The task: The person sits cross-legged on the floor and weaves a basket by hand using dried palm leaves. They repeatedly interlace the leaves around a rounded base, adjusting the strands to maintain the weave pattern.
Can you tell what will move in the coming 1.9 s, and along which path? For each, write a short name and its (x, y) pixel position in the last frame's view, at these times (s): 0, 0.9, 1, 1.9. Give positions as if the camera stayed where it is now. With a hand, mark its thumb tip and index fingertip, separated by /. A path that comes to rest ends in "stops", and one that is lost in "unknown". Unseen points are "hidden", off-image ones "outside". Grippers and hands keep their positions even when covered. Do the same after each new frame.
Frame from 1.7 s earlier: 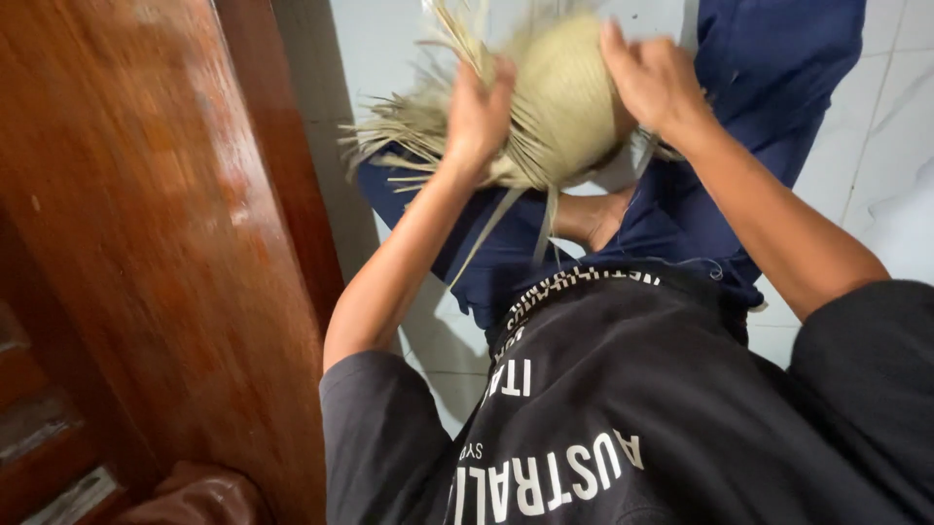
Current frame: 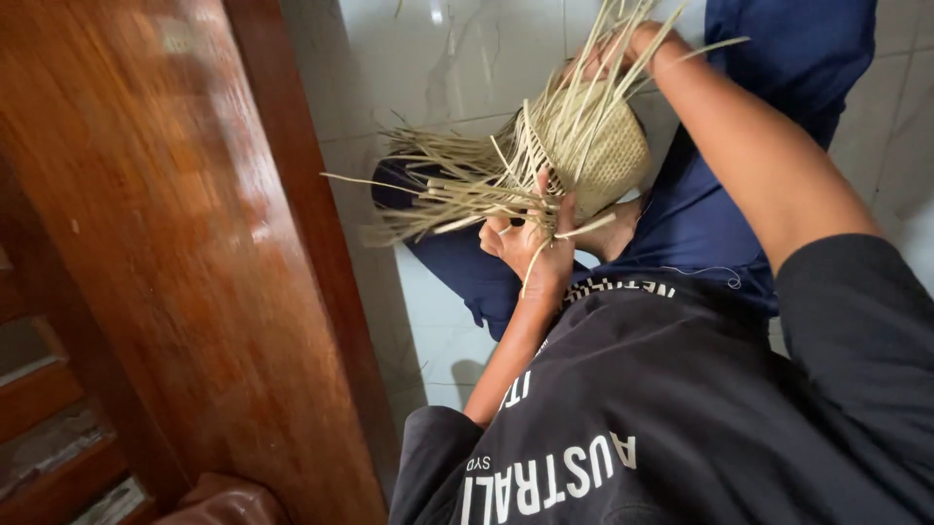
left hand: (567, 193)/(539, 173) (576, 199)/(551, 165) (575, 197)/(549, 168) (580, 192)/(573, 189)

